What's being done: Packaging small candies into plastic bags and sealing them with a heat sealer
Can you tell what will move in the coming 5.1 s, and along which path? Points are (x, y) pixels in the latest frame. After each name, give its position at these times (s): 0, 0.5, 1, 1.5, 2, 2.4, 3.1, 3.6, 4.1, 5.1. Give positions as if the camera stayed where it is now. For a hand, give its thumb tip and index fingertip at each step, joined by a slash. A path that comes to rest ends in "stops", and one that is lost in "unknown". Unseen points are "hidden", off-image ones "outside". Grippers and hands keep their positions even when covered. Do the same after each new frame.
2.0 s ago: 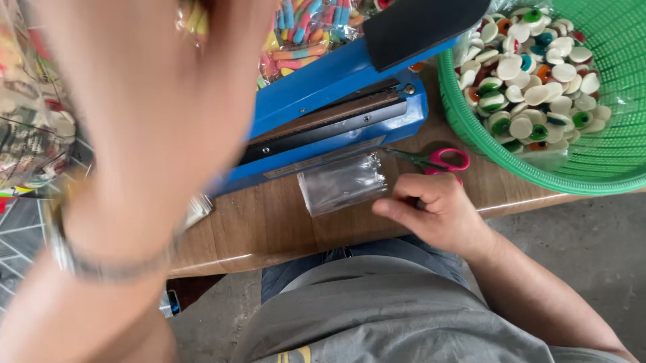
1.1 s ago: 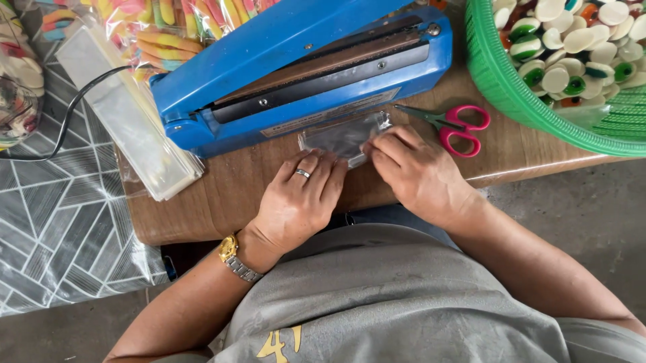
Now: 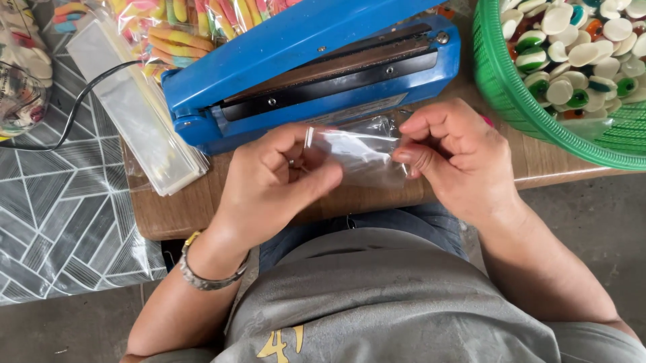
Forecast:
small clear plastic bag: (356, 153) (361, 142) (360, 141) (398, 187) (403, 177) (414, 170) (419, 182) (421, 176) (418, 180) (417, 182)
orange eyeball gummy: hidden hidden hidden hidden (583, 47) (554, 83) (437, 144) (437, 144) (436, 151) (402, 166)
left hand: (335, 174)/(338, 145) (333, 147)/(329, 169) (341, 166)/(329, 133) (371, 189)/(348, 202) (370, 177)/(384, 163) (388, 164)/(398, 163) (401, 169)/(410, 175) (400, 168)/(406, 178) (395, 172)/(411, 162) (399, 187)/(404, 157)
right hand: (398, 149)/(411, 130) (398, 139)/(397, 149) (388, 156)/(388, 154) (395, 188)/(407, 186) (585, 56)/(577, 40) (550, 98)/(564, 59) (447, 149)/(442, 135) (444, 151)/(442, 137) (443, 160)/(443, 143) (410, 174)/(408, 165)

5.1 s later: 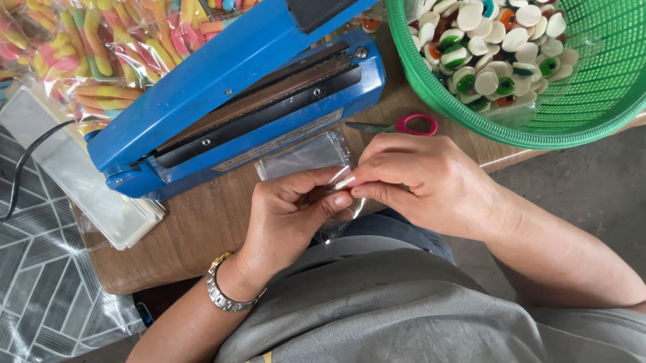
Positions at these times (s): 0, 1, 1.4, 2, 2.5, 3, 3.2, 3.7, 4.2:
small clear plastic bag: (343, 207) (354, 210) (326, 198) (335, 191) (341, 196) (342, 196) (344, 194) (341, 194) (334, 193)
orange eyeball gummy: (342, 185) hidden hidden (332, 192) (339, 197) (339, 200) (341, 203) (338, 198) (332, 199)
orange eyeball gummy: hidden hidden hidden (526, 6) (362, 166) (351, 167) (353, 172) (345, 178) (336, 182)
left hand: (348, 203)/(350, 172) (355, 199)/(360, 199) (324, 179)/(333, 177) (346, 204)/(339, 153) (352, 212)/(332, 140) (349, 214)/(333, 142) (348, 218)/(336, 144) (351, 217)/(336, 138) (349, 208)/(335, 157)
right hand: (352, 191)/(348, 183) (349, 189)/(337, 185) (526, 6)/(519, 15) (517, 22)/(535, 11) (364, 182)/(358, 158) (354, 172)/(345, 167) (357, 170)/(342, 166) (353, 177)/(342, 169) (339, 194)/(335, 182)

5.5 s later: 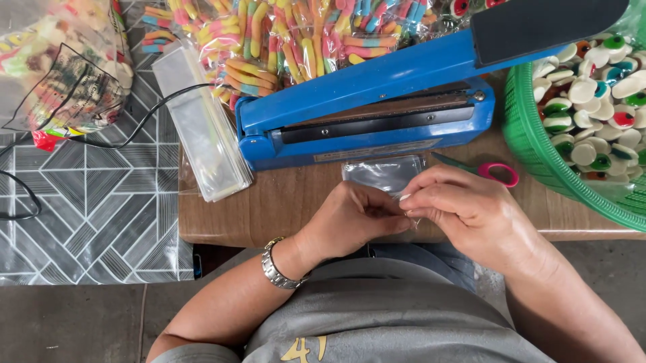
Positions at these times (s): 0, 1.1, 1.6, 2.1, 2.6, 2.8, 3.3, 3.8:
small clear plastic bag: (406, 209) (397, 221) (394, 225) (393, 224) (388, 224) (388, 222) (411, 222) (417, 218)
orange eyeball gummy: hidden hidden (384, 244) (386, 244) (376, 241) (380, 238) (397, 235) (401, 240)
orange eyeball gummy: hidden (404, 199) (403, 197) (397, 211) (396, 207) (389, 219) (410, 216) (410, 223)
left hand: (409, 225)/(407, 224) (395, 232)/(393, 230) (393, 232)/(386, 201) (394, 257)/(395, 230) (386, 255)/(390, 228) (388, 252)/(392, 221) (405, 251)/(409, 224) (407, 255)/(424, 223)
right hand: (416, 204)/(404, 208) (401, 198)/(404, 198) (399, 195)/(402, 197) (397, 202)/(394, 197) (389, 219)/(396, 203) (394, 227)/(383, 210) (418, 211)/(409, 202) (586, 122)/(569, 124)

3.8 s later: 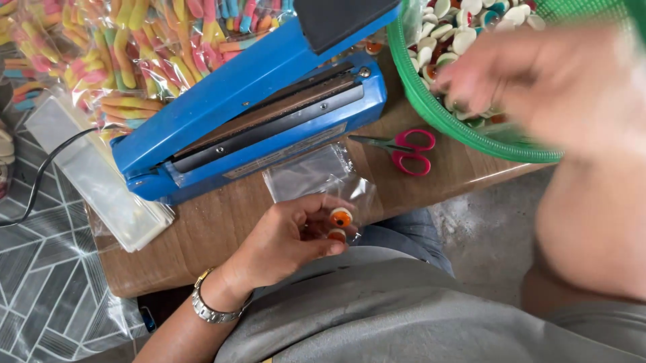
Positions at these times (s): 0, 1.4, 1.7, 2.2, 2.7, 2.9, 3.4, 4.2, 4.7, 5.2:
small clear plastic bag: (346, 210) (329, 205) (339, 208) (331, 206) (325, 215) (324, 214) (327, 203) (307, 192) (306, 182) (289, 134)
orange eyeball gummy: (336, 236) (325, 226) (331, 228) (328, 227) (320, 235) (316, 234) (314, 227) (311, 218) (311, 207) hidden
orange eyeball gummy: (341, 217) (326, 207) (335, 211) (332, 206) (321, 210) (322, 211) (326, 214) hidden hidden (297, 152)
orange eyeball gummy: hidden hidden (369, 163) (333, 193) (326, 197) (322, 197) (323, 197) (306, 185) (308, 191) (290, 131)
left hand: (345, 249)/(355, 213) (332, 236)/(338, 199) (340, 239)/(349, 197) (340, 239)/(343, 204) (332, 216)/(325, 215) (331, 210)/(325, 215) (335, 226)/(328, 208) (314, 196)/(313, 184) (292, 187)/(300, 180) (302, 167)/(309, 155)

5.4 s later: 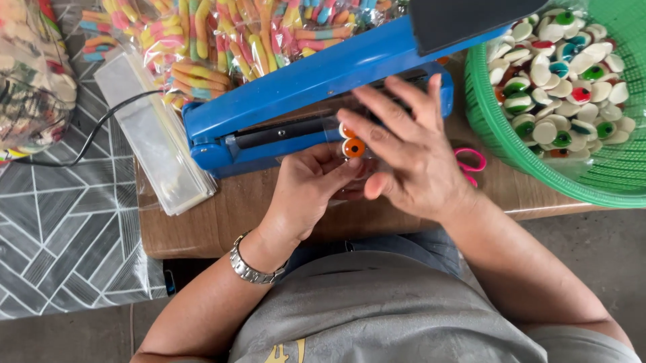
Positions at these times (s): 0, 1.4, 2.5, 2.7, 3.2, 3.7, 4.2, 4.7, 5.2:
small clear plastic bag: (351, 143) (350, 142) (350, 139) (349, 139) (350, 137) (352, 139) (351, 134) (341, 134) (349, 135)
blue heat sealer with hinged arm: (329, 74) hidden (328, 95) (329, 97) (332, 94) (333, 89) (330, 76) stops

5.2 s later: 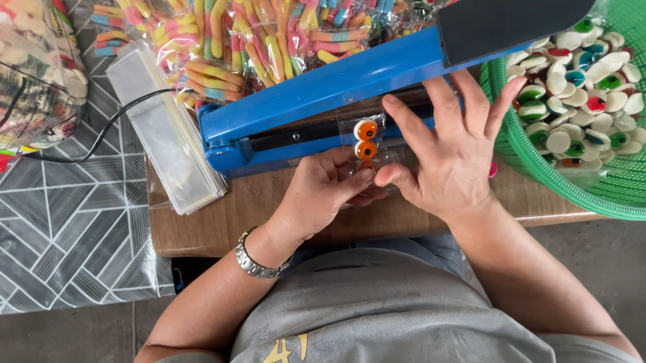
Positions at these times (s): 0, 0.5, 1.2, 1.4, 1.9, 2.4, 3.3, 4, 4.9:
blue heat sealer with hinged arm: (348, 80) (348, 80) (344, 97) (344, 99) (345, 98) (345, 99) (352, 77) stops
left hand: (374, 172)/(379, 165) (374, 172)/(382, 165) (372, 169)/(381, 164) (372, 170)/(380, 165) (373, 174)/(379, 165) (372, 172)/(381, 162) (370, 176)/(377, 159) (369, 185)/(368, 176) (372, 165)/(379, 152)
right hand: (379, 181)/(385, 97) (395, 160)/(416, 114) (403, 24)/(423, 25) (406, 28)/(415, 25) (410, 29)/(419, 31) (413, 30)/(422, 36) (414, 149)/(413, 129) (340, 189)/(336, 110) (520, 260)/(513, 263)

